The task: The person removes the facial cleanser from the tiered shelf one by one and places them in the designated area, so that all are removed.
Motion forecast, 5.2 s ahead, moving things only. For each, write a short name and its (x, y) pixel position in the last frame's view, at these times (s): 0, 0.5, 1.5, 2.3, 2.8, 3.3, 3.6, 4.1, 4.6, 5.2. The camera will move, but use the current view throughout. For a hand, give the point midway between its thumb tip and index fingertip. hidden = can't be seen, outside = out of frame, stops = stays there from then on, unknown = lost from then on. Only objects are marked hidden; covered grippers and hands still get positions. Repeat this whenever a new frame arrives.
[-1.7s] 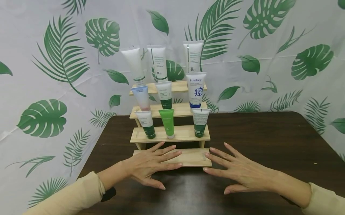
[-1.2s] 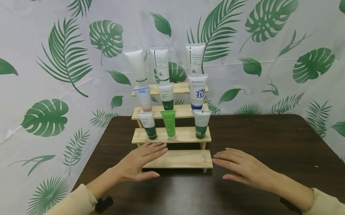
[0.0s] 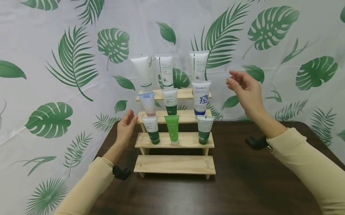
white tube with green cap and printed label: (199, 71) (199, 71) (199, 71) (207, 69) (236, 74) (246, 105) (241, 121) (238, 133) (236, 139) (236, 142)
right hand: (230, 76) (218, 67) (203, 66) (211, 65) (240, 68) (250, 99) (246, 113) (241, 125) (239, 130) (238, 134)

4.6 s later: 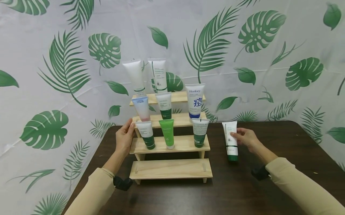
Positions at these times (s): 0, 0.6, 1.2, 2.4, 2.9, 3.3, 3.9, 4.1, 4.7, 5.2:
white tube with green cap and printed label: (231, 140) (231, 144) (230, 145) stops
right hand: (233, 131) (233, 135) (233, 137) (232, 138) (233, 139) (237, 139) (240, 114) (238, 102) (216, 68) (188, 60)

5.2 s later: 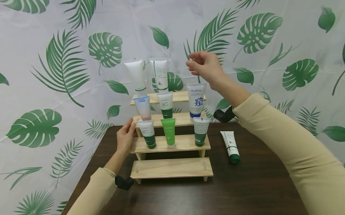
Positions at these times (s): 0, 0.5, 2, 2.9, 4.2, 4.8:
white tube with green cap and printed label: (161, 77) (161, 77) (161, 77) (164, 74) (222, 75) (248, 107)
right hand: (189, 60) (172, 61) (163, 67) (168, 61) (228, 63) (253, 95)

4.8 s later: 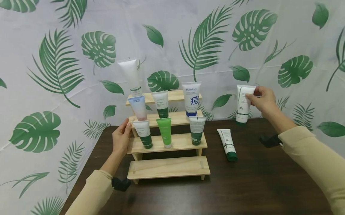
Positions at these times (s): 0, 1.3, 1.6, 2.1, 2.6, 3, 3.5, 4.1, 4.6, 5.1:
white tube with green cap and printed label: (244, 105) (245, 135) (244, 137) (243, 139) (242, 139) (242, 140) (243, 141) (243, 141) (241, 146) (241, 146)
right hand: (249, 92) (246, 125) (245, 126) (244, 127) (244, 129) (243, 129) (244, 130) (246, 131) (251, 124) (244, 96)

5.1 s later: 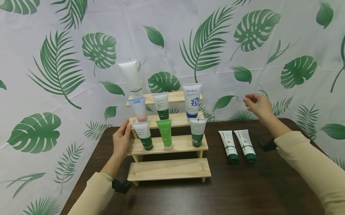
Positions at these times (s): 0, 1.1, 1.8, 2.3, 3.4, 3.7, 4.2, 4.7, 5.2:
plain white tube with green cap: (132, 79) (132, 79) (132, 79) (132, 79) (133, 79) (132, 80) (134, 80) (139, 75) (151, 64)
right hand: (246, 97) (180, 58) (147, 64) (141, 66) (134, 68) (134, 68) (135, 68) (141, 61) (155, 49)

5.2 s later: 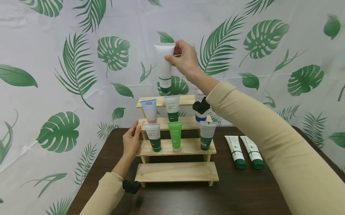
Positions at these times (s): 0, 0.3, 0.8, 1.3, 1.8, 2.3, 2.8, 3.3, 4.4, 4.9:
plain white tube with green cap: (165, 67) (179, 63) (210, 63) (239, 82) (258, 99) (269, 117) (275, 135) (274, 145) (270, 149) (270, 150)
right hand: (170, 54) (185, 48) (217, 48) (247, 69) (266, 87) (277, 104) (280, 121) (276, 132) (272, 136) (272, 137)

